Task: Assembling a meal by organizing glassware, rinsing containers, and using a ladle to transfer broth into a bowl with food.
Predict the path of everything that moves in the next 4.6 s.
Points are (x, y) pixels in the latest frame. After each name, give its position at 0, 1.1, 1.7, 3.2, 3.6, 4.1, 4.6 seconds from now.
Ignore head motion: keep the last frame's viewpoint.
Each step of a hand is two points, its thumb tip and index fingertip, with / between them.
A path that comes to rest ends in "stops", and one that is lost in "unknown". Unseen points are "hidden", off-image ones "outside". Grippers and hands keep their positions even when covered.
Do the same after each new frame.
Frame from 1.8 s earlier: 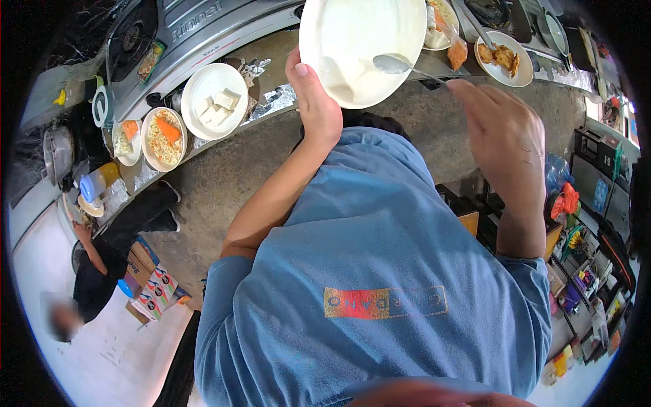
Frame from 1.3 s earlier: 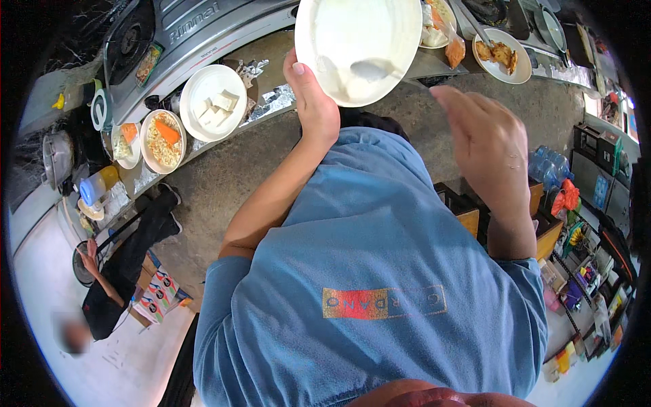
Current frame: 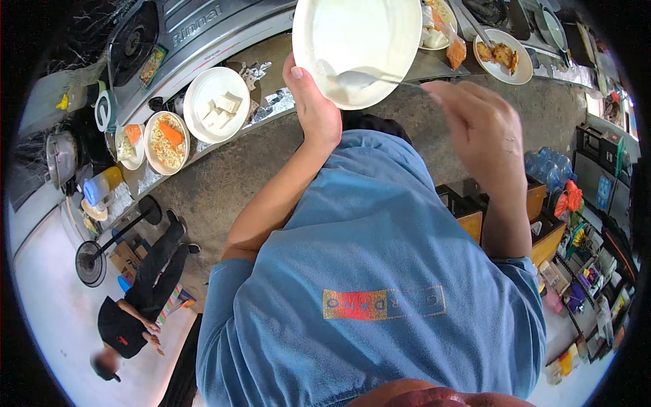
metal spoon: (376, 80) (393, 49) (374, 53) (396, 64) (386, 60) (420, 39) (404, 71)
right hand: (450, 98)/(437, 82) (462, 75)/(450, 59) (448, 76)/(435, 61) (454, 81)/(445, 70) (447, 83)/(439, 71) (482, 75)/(472, 58) (470, 90)/(459, 74)

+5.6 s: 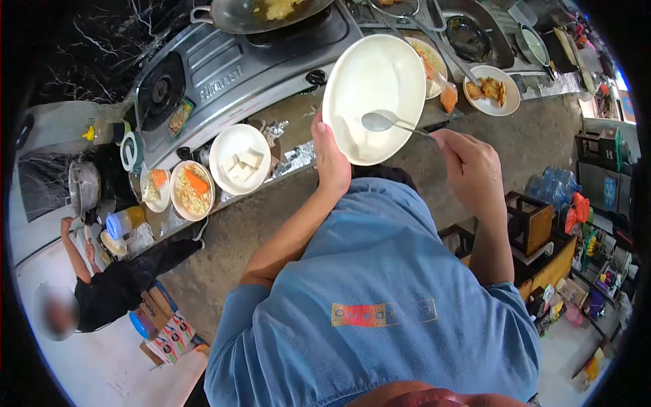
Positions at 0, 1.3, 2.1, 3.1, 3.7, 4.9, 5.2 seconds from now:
large white oval bowl: (373, 99) (346, 127) (322, 119) (326, 127) (328, 130) hidden hidden
metal spoon: (397, 125) (371, 147) (321, 125) (328, 136) (330, 138) hidden hidden
long metal spatula: hidden (382, 26) outside outside outside outside outside
yellow battered fritter: (280, 7) (280, 7) (280, 7) (273, 4) outside (243, 10) (272, 6)
left hand: (318, 125)/(328, 107) (283, 160)/(293, 142) (248, 154)/(261, 134) (256, 164)/(269, 144) (259, 167)/(271, 146) unknown
right hand: (443, 145)/(438, 140) (389, 41)/(398, 41) (516, 23)/(509, 19) outside outside outside outside

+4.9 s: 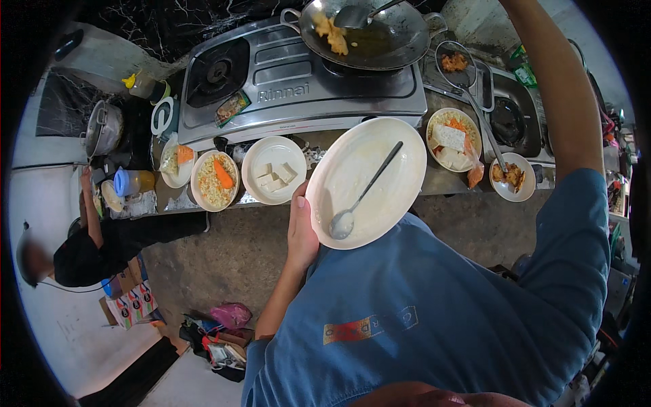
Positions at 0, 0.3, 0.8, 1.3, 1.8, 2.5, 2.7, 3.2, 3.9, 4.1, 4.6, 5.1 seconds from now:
large white oval bowl: hidden hidden (367, 182) (368, 177) (381, 171) (401, 163) (413, 166) (413, 172) (425, 154) (432, 152) (464, 176) (514, 241)
metal spoon: hidden hidden (367, 190) (367, 184) (383, 179) (412, 169) (419, 174) (415, 181) (445, 164) (457, 168) (475, 194) (507, 263)
long metal spatula: (376, 10) (389, 13) (402, 17) (497, 94) (442, 97) (457, 104) (457, 104) (457, 104) hidden hidden hidden hidden
yellow battered fritter: (331, 33) (357, 41) (372, 36) stops
right hand: outside outside (469, 17)/(468, 12) (526, 126)/(521, 120) (465, 122)/(463, 119) (462, 141)/(455, 131) (457, 150)/(451, 141) (454, 153)/(451, 147) (492, 179)/(492, 172) (504, 192)/(503, 184) (506, 231)/(506, 230) (520, 284)/(526, 277)

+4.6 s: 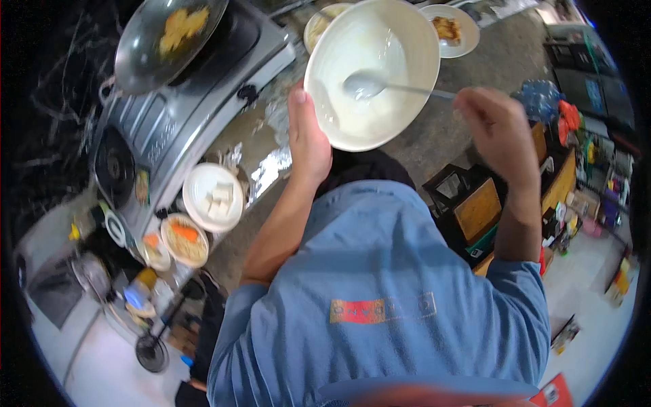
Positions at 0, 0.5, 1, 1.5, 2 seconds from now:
large white oval bowl: (372, 74) (488, 101) (540, 84) (533, 34) (526, 9)
metal spoon: (395, 88) (494, 131) (549, 105) (540, 42) (531, 15)
left hand: (301, 91)/(319, 75) (446, 79)/(450, 77) (522, 62)/(520, 64) (516, 16)/(514, 20) outside
right hand: (462, 108)/(462, 105) (523, 147)/(525, 134) (562, 127)/(562, 120) (552, 60)/(549, 57) (543, 28)/(537, 25)

